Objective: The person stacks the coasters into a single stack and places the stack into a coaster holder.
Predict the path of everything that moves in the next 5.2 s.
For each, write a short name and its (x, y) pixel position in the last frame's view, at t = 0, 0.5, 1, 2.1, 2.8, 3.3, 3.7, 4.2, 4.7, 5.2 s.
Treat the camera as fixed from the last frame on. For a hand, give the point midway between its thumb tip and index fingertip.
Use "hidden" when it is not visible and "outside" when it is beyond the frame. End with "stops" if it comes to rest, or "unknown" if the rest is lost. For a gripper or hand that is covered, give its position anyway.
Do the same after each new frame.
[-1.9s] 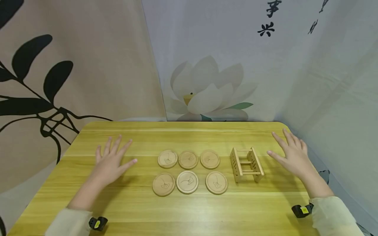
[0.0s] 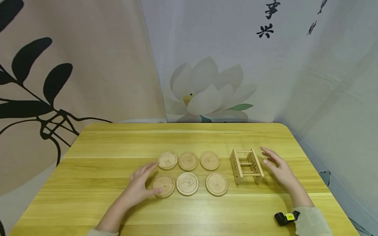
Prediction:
round wooden coaster: (164, 186) (164, 186) (164, 186) (163, 186) (162, 184) (163, 183) (167, 182) (173, 182) (179, 182) (184, 183)
left hand: (157, 175) (159, 181) (161, 185) (161, 186) (161, 184) (161, 183) (164, 182) (171, 182) (177, 182) (181, 182)

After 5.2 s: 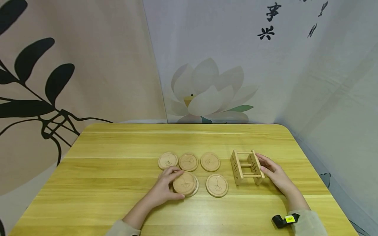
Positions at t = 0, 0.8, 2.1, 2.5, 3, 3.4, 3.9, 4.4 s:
left hand: (181, 183) (183, 183) (181, 179) (175, 171) (167, 163) stops

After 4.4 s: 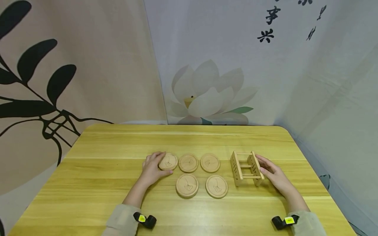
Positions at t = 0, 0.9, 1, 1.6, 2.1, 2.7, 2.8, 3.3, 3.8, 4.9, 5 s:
round wooden coaster: (168, 162) (168, 162) (167, 162) (167, 162) (169, 166) (174, 172) (175, 173) (178, 176) (182, 179) (187, 183) (187, 183)
left hand: (166, 161) (166, 161) (165, 161) (165, 161) (167, 166) (172, 172) (173, 173) (176, 177) (180, 180) (184, 184) (184, 185)

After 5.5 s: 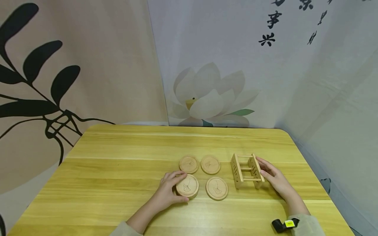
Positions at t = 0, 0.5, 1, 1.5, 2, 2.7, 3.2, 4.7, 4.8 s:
left hand: (185, 186) (180, 176) (175, 164) (178, 161) (181, 162) (184, 164) (183, 164) (178, 162) (178, 162)

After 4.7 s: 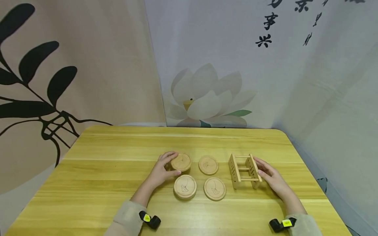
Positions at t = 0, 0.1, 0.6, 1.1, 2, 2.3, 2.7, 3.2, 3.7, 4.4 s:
round wooden coaster: (181, 163) (181, 163) (183, 168) (183, 175) (184, 181) (184, 182) stops
left hand: (176, 162) (176, 163) (177, 169) (178, 175) (178, 183) (179, 184) (179, 185) (179, 185) (179, 185) (186, 183)

